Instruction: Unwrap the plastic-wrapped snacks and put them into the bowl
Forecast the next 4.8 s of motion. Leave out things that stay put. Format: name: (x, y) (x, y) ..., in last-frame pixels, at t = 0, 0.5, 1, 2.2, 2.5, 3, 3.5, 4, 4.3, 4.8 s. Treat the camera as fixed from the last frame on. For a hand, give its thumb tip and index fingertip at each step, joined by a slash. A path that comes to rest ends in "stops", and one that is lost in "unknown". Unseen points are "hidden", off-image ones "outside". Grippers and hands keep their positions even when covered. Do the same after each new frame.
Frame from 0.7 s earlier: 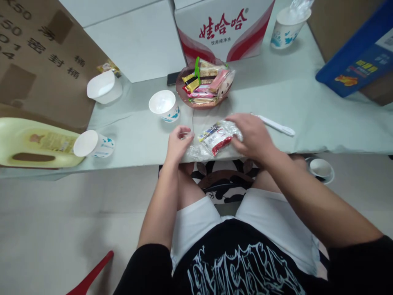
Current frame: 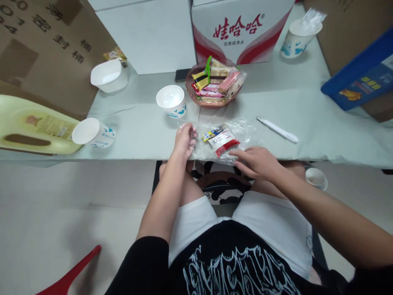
clear plastic wrap sheet: (220, 143) (222, 146) (214, 140) (222, 139) (223, 139) (223, 143) (225, 153) (224, 153) (219, 157) (219, 156)
red and yellow snack packets: (221, 140) (218, 142) (234, 135) (205, 86) stops
left hand: (194, 122)/(190, 128) (201, 114)/(196, 119) (190, 121)/(189, 128) (183, 126)/(176, 118) (200, 168)/(206, 161) (197, 167)/(202, 159) (188, 158)/(189, 160) (186, 152)/(185, 153) (187, 142)/(184, 142) (194, 140)/(190, 132)
right hand: (236, 157)/(230, 155) (224, 147)/(209, 130) (231, 144)/(226, 118) (237, 166)/(235, 147) (249, 171)/(240, 158) (256, 165)/(253, 168) (255, 198)/(259, 161) (261, 164)/(256, 169) (251, 155)/(252, 160) (244, 166)/(258, 163)

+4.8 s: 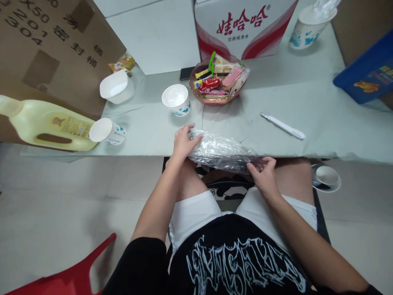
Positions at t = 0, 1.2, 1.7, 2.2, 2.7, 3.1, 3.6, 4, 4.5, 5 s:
clear plastic wrap sheet: (222, 152) (231, 155) (238, 153) (228, 178) (226, 164) (231, 155) (231, 164) (231, 170) (229, 176) (229, 175)
left hand: (199, 137)/(195, 129) (223, 150)/(223, 149) (223, 153)/(224, 140) (216, 151)/(221, 157) (226, 167)/(228, 140) (225, 162)/(221, 159) (222, 167)/(223, 160) (216, 164)/(217, 163) (222, 177)/(225, 163) (231, 184)/(230, 165)
right hand: (247, 163)/(262, 160) (234, 149)/(233, 146) (250, 148)/(246, 146) (259, 172)/(246, 181) (240, 164)/(237, 161) (250, 154)/(248, 144) (241, 169)/(243, 166) (251, 167)/(247, 164) (240, 178)/(238, 159) (228, 179)/(229, 183)

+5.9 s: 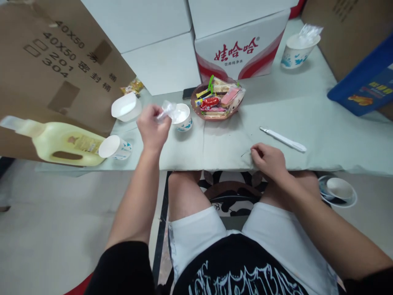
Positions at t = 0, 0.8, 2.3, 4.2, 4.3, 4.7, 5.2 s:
clear plastic wrap sheet: (166, 111) (183, 121) (178, 117) stops
clear plastic wrap sheet: hidden hidden hidden (108, 80) (126, 90) (202, 132) (197, 136)
yellow snack packets: hidden hidden hidden (107, 76) (125, 86) (201, 131) (194, 135)
plastic-wrapped orange snack: hidden hidden hidden (115, 98) (135, 104) (216, 127) (216, 127)
white plastic tub: (126, 107) (126, 107) (122, 110) (119, 122) stops
left hand: (165, 120)/(163, 118) (186, 120)/(188, 122) (134, 118)/(131, 112) (112, 84)/(113, 79) unknown
right hand: (253, 152)/(251, 153) (249, 153)/(247, 156) (245, 154)/(249, 160) (244, 154)/(247, 160) (245, 153)/(247, 158) (247, 153)/(247, 155) (257, 143)/(255, 142)

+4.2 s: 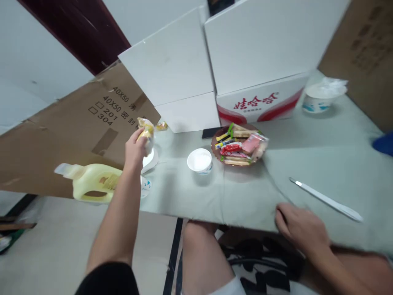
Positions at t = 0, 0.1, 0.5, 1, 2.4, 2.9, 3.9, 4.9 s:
clear plastic wrap sheet: (146, 133) (159, 141) (229, 188) (225, 192) (254, 198) (247, 201) (256, 196) (262, 212)
yellow snack packets: (146, 129) (159, 138) (228, 187) (221, 191) (251, 196) (249, 199) (265, 196) (261, 198)
plastic-wrapped orange snack: (148, 143) (164, 148) (241, 174) stops
white utility knife: (325, 199) (325, 199) (325, 199) (325, 199) (312, 196) (314, 200) stops
right hand: (279, 212)/(282, 218) (279, 211)/(282, 217) (283, 212)/(282, 213) (296, 204)/(292, 200) (308, 197)/(303, 186) (268, 229)/(263, 204) (289, 209)/(284, 204) (275, 214)/(266, 205)

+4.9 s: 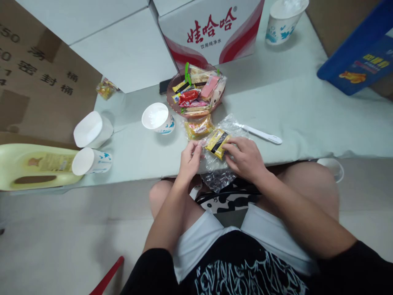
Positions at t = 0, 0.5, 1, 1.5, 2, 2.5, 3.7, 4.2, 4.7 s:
clear plastic wrap sheet: (217, 154) (216, 164) (199, 158) (200, 156) (194, 160) (209, 171) (208, 155) (206, 154) (214, 155)
yellow snack packets: (217, 143) (232, 147) (243, 135) (200, 90) (196, 106) stops
left hand: (204, 144)/(203, 149) (199, 147)/(194, 151) (177, 144)/(178, 146) (177, 138)/(178, 143) (180, 141)/(180, 145) (185, 146)/(187, 150) (179, 140)/(176, 141) (168, 137)/(166, 138) (170, 146)/(169, 146)
right hand: (228, 154)/(221, 148) (228, 154)/(226, 141) (243, 134)/(246, 134) (197, 97)/(203, 82) (201, 111)/(201, 100) (224, 143)/(230, 144) (239, 134)/(243, 125) (238, 141)/(242, 138) (252, 136)/(249, 133)

